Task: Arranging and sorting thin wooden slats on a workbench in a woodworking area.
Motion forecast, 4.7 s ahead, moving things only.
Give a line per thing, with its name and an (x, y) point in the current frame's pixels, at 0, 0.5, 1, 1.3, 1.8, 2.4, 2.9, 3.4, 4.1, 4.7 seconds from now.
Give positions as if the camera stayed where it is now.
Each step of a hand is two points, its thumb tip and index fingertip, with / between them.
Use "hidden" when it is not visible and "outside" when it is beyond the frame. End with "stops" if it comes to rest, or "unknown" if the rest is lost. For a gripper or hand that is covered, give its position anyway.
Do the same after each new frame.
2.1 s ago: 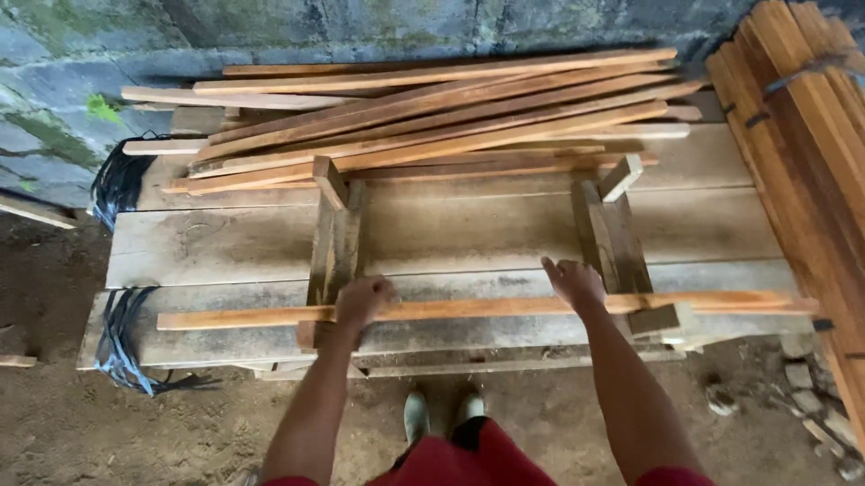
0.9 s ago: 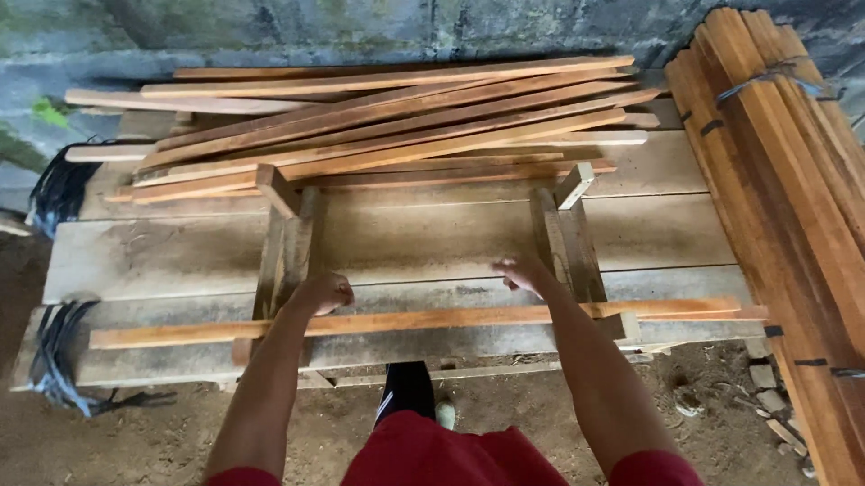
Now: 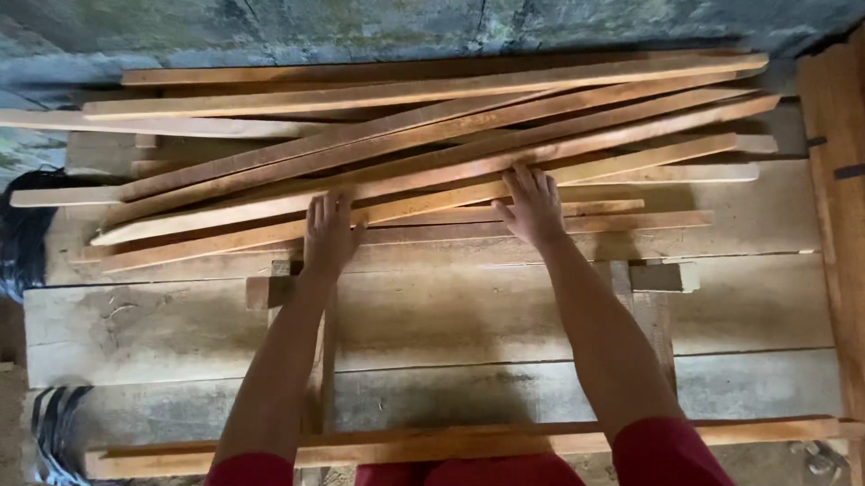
straight orange wooden slat: (426, 203) (430, 209) (421, 235) (409, 291) (434, 410) outside (442, 475) (436, 474) (436, 450) (434, 429)
left hand: (365, 224)/(349, 194) (356, 222)/(345, 209) (329, 229)/(317, 206) (323, 270)/(313, 250) (326, 388)/(314, 367) (351, 467)/(341, 445) (337, 453)/(329, 431) (331, 463)/(315, 435) (330, 448)/(316, 430) (313, 441)/(307, 423)
right hand: (497, 203)/(504, 174) (504, 213)/(522, 193) (520, 223)/(528, 193) (549, 274)/(559, 253) (567, 333)/(576, 322) (535, 458)/(546, 436) (567, 470)/(573, 435) (577, 443)/(591, 425) (585, 448)/(589, 420) (583, 437)/(582, 407)

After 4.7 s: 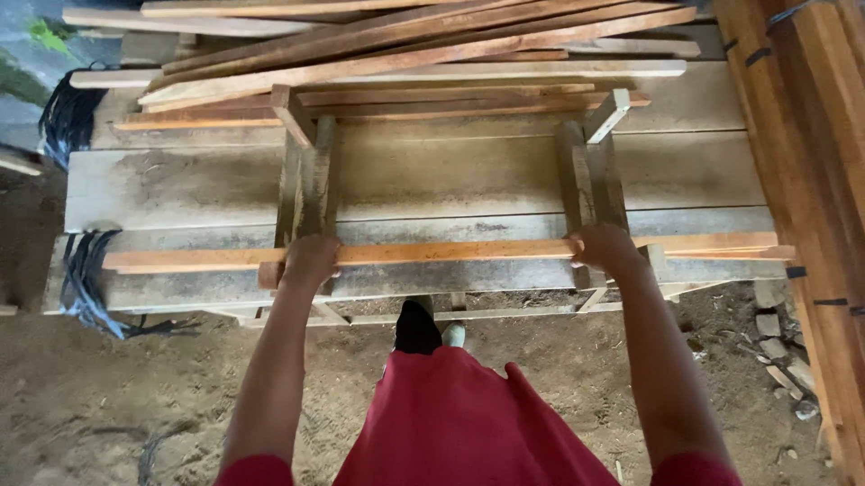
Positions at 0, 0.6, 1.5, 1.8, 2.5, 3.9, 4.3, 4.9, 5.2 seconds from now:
straight orange wooden slat: (441, 251) (436, 248) (432, 235) stops
pale slat with a pointed end: (415, 50) (415, 50) (415, 50) (415, 50) (415, 50) (429, 26) (455, 60) (424, 114) (426, 157)
left hand: (335, 270)/(330, 255) (416, 243)/(409, 249) (374, 226)/(352, 234) (375, 215)/(356, 233) (365, 67)/(360, 40) (377, 45)/(363, 13) (366, 83)/(351, 41) (372, 125)/(342, 103) (378, 169)/(349, 156)
right hand: (572, 264)/(571, 244) (466, 241)/(466, 241) (509, 209)/(528, 228) (512, 195)/(529, 211) (495, 74)/(504, 77) (529, 9)/outside (543, 59)/(549, 37) (511, 120)/(538, 90) (508, 170)/(527, 153)

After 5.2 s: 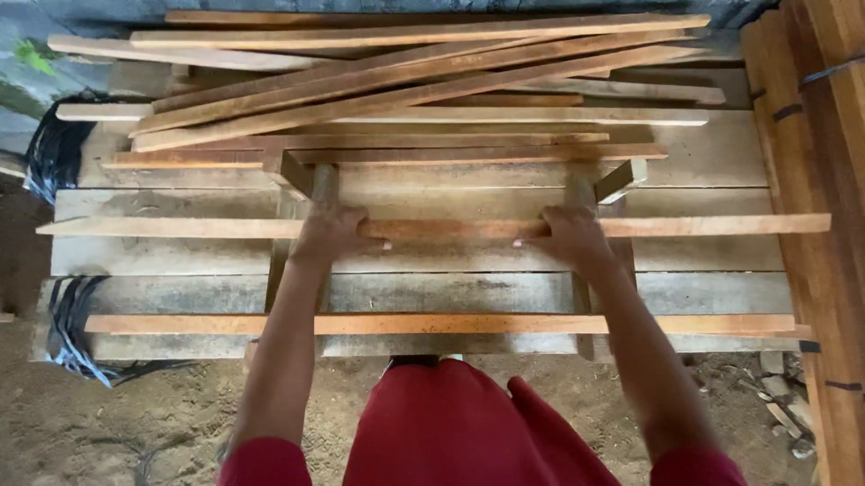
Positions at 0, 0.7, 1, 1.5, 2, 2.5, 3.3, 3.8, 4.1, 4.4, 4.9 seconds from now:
pale slat with a pointed end: (435, 228) (435, 278) (438, 301) (433, 290) (435, 278) (436, 273) (436, 288) stops
reddish slat with a tapered tip: (419, 94) (419, 94) (419, 94) (419, 94) (419, 94) (419, 94) (419, 94) (419, 94) (424, 73) (431, 97) (428, 96)
left hand: (384, 244)/(353, 229) (386, 290)/(366, 288) (379, 299)/(363, 301) (338, 289)/(333, 275) (343, 274)/(336, 271) (348, 273)/(340, 269) (360, 212)/(350, 220) (375, 124)/(374, 98) (380, 110)/(367, 84) (377, 123)/(371, 111) (371, 116)/(362, 90)
right hand: (523, 246)/(543, 227) (517, 292)/(535, 285) (525, 301)/(538, 300) (570, 288)/(567, 274) (562, 274)/(576, 267) (544, 266)/(553, 255) (504, 209)/(519, 198) (515, 117)/(514, 80) (499, 85)/(507, 46) (506, 91)/(511, 70) (522, 107)/(533, 82)

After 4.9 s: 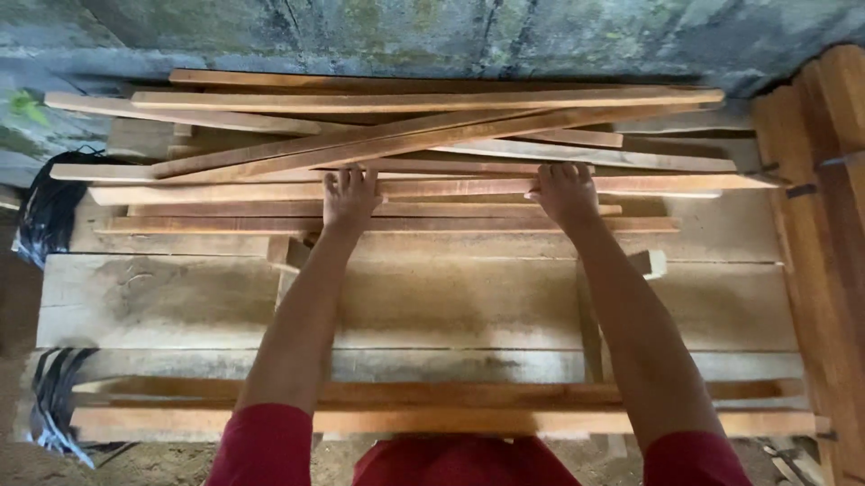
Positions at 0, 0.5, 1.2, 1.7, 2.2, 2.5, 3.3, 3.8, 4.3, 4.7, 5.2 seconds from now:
reddish slat with a tapered tip: (439, 188) (442, 212) (467, 303) (448, 353) (449, 382) (453, 386) (459, 412) (440, 414) (441, 393) (441, 382) (448, 375)
left hand: (377, 196)/(369, 173) (368, 216)/(353, 193) (364, 305)/(340, 278) (362, 351)/(348, 328) (361, 379)/(347, 355) (362, 377)/(348, 355) (356, 397)/(354, 388) (374, 405)/(372, 387) (334, 387)/(332, 375) (359, 359)/(323, 371) (364, 323)/(344, 307)
right hand: (536, 196)/(550, 175) (565, 223)/(572, 194) (553, 309)/(574, 277) (556, 357)/(573, 344) (552, 383)/(564, 364) (533, 392)/(547, 373) (565, 417)/(563, 405) (521, 414)/(523, 408) (561, 390)/(572, 379) (541, 380)/(566, 370) (534, 325)/(548, 318)

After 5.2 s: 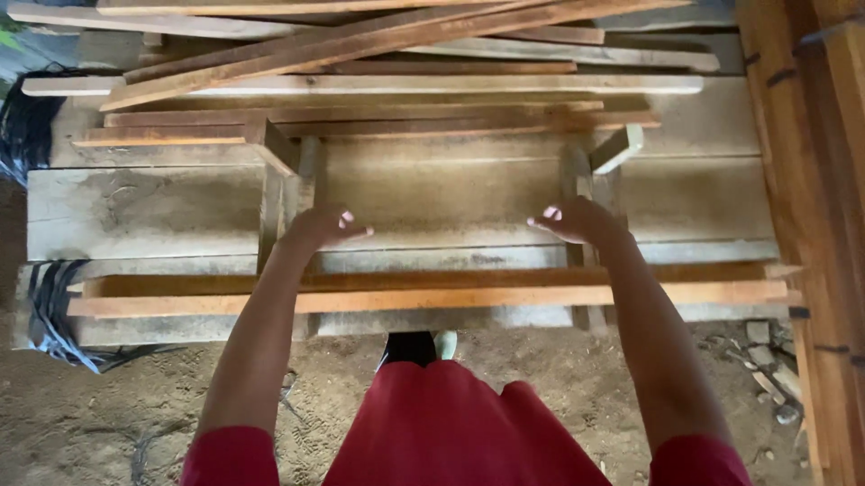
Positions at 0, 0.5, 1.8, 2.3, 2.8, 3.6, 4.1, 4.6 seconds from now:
shorter reddish-brown wooden slat: (324, 35) (324, 35) (324, 35) (406, 53) (407, 46) (396, 43) (414, 139) (475, 195)
long tan slightly bowed slat: (416, 16) (416, 16) (438, 24) (442, 50) (417, 72) stops
left hand: (367, 231)/(347, 223) (367, 134)/(355, 124) (370, 40)/(358, 36) (380, 78)/(365, 74) (376, 79)/(368, 70) (378, 80)/(363, 45) (373, 147)/(372, 118) (410, 208)/(395, 177)
right hand: (531, 222)/(545, 219) (513, 136)/(521, 117) (507, 9)/(529, 12) (523, 47)/(539, 48) (533, 69)/(545, 52) (495, 83)/(515, 54) (519, 158)/(512, 124) (534, 214)/(556, 186)

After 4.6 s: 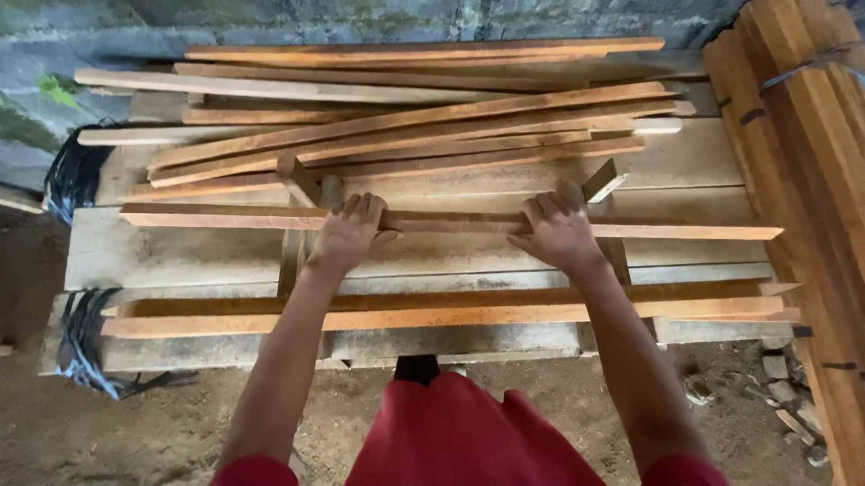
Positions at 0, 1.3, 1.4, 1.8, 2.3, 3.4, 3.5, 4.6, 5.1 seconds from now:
shorter reddish-brown wooden slat: (449, 221) (436, 310) (437, 309) (429, 303) (432, 288) (435, 279) stops
left hand: (394, 235)/(378, 207) (373, 317)/(374, 303) (369, 323)/(367, 307) (403, 342)/(393, 300) (342, 325)/(340, 292) (357, 232)/(344, 241) (359, 222)/(347, 228) (368, 157)/(366, 152) (360, 137)/(352, 126)
right hand: (509, 237)/(528, 211) (510, 310)/(505, 294) (515, 314)/(514, 294) (476, 340)/(481, 291) (557, 310)/(555, 276) (521, 220)/(545, 227) (518, 212)/(539, 217) (504, 144)/(503, 115) (513, 135)/(524, 124)

